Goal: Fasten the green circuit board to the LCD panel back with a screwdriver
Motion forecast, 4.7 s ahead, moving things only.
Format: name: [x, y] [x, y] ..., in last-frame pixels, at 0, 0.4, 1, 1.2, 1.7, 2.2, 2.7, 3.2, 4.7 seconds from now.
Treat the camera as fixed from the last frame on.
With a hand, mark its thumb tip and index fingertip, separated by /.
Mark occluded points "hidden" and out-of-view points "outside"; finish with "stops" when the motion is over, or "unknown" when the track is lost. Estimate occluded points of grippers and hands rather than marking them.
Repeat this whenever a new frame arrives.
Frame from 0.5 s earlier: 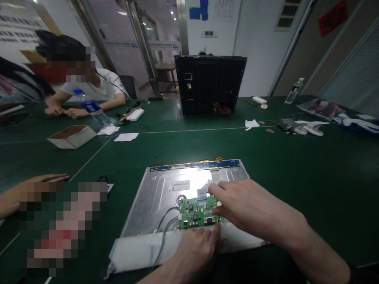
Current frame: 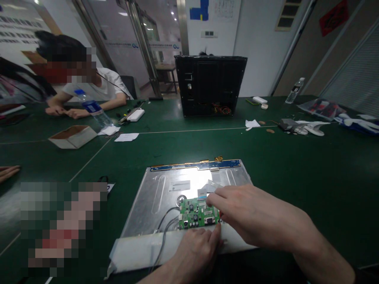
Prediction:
red-handled screwdriver: [222, 215] [222, 214] [223, 212] [223, 211] [223, 209] [222, 209] [221, 210] hidden [224, 208]
left hand: [218, 238]/[222, 232] [220, 238]/[223, 228] [218, 240]/[219, 242] [218, 240]/[221, 236] stops
right hand: [225, 216]/[215, 214] [215, 209]/[217, 198] [218, 223]/[215, 207] [209, 211]/[219, 201] [221, 212]/[217, 208] [208, 215]/[215, 205] [223, 218]/[220, 215] [213, 211]/[217, 207] [226, 210]/[221, 205]

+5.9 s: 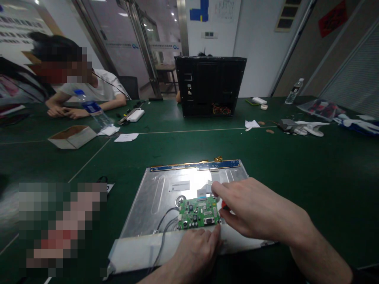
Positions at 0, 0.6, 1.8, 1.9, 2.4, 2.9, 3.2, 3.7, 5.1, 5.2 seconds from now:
right hand: [224, 211]/[218, 202] [218, 208]/[217, 199] [215, 212]/[215, 197] [213, 208]/[217, 197] [222, 215]/[212, 203] [217, 207]/[216, 201] [222, 213]/[217, 203] [223, 210]/[217, 203] [218, 207]/[219, 202] [222, 210]/[219, 203]

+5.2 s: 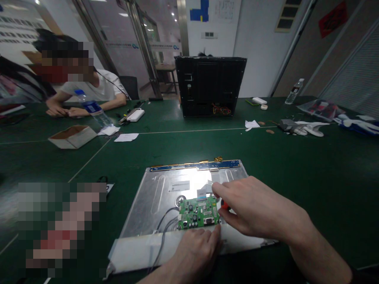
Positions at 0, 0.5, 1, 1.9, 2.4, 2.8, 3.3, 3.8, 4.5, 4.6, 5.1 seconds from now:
red-handled screwdriver: [224, 207] [224, 207] [226, 207] [223, 209] [223, 210] [225, 207] [228, 214] [224, 213] [230, 214] [228, 217] [223, 216]
left hand: [217, 239]/[221, 232] [218, 241]/[221, 237] [216, 239]/[219, 240] [214, 221]/[217, 220] [214, 220]/[218, 220] [215, 219]/[218, 219] [216, 218]/[218, 217] [217, 218]/[218, 218] stops
right hand: [222, 210]/[219, 203] [220, 210]/[219, 204] [220, 212]/[219, 203] [217, 213]/[216, 207] [224, 215]/[218, 209] [213, 214]/[217, 207] [216, 212]/[224, 206] [224, 209]/[221, 207] [231, 211]/[226, 205] [228, 216]/[223, 211] [229, 212]/[219, 204]

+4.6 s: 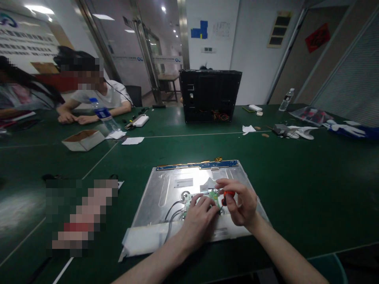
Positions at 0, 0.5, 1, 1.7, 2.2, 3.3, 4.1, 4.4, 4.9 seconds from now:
red-handled screwdriver: [227, 197] [223, 195] [223, 193] [226, 191] [226, 191] [225, 190] [225, 193] stops
right hand: [228, 198]/[223, 191] [228, 194]/[220, 184] [226, 193]/[218, 184] [223, 191]/[225, 183] [224, 194]/[222, 181] [227, 195]/[223, 178] [226, 199]/[222, 183] stops

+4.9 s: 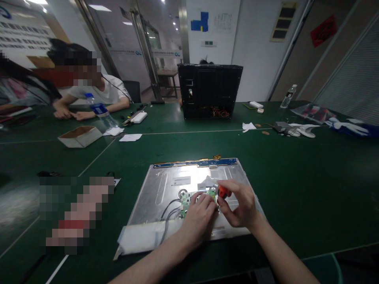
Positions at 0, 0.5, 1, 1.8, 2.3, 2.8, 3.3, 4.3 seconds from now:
red-handled screwdriver: [222, 194] [225, 192] [232, 187] [234, 194] [242, 206] [255, 203] [259, 188] hidden
silver LCD panel with green circuit board: [194, 200] [194, 200] [194, 200] [194, 200] [193, 200] [203, 202] [239, 196] [273, 191]
left hand: [214, 209]/[217, 209] [213, 209]/[217, 211] [217, 214]/[218, 208] [165, 205]/[165, 194] [151, 225]/[143, 206] [154, 233]/[155, 213] [199, 235]/[197, 206] [249, 235]/[237, 197]
right hand: [222, 200]/[217, 185] [222, 196]/[221, 183] [231, 187]/[234, 173] [233, 193]/[231, 190] [240, 206]/[237, 198] [252, 202]/[249, 199] [251, 185]/[253, 184] unknown

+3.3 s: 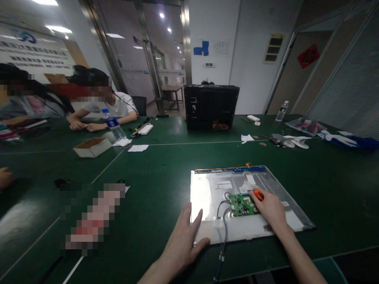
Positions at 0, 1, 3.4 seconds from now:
red-handled screwdriver: [259, 195] hidden [295, 193]
silver LCD panel with green circuit board: [240, 201] [269, 195] [290, 187]
left hand: [204, 240]/[202, 212] [251, 239]/[239, 204] [284, 223]/[267, 193]

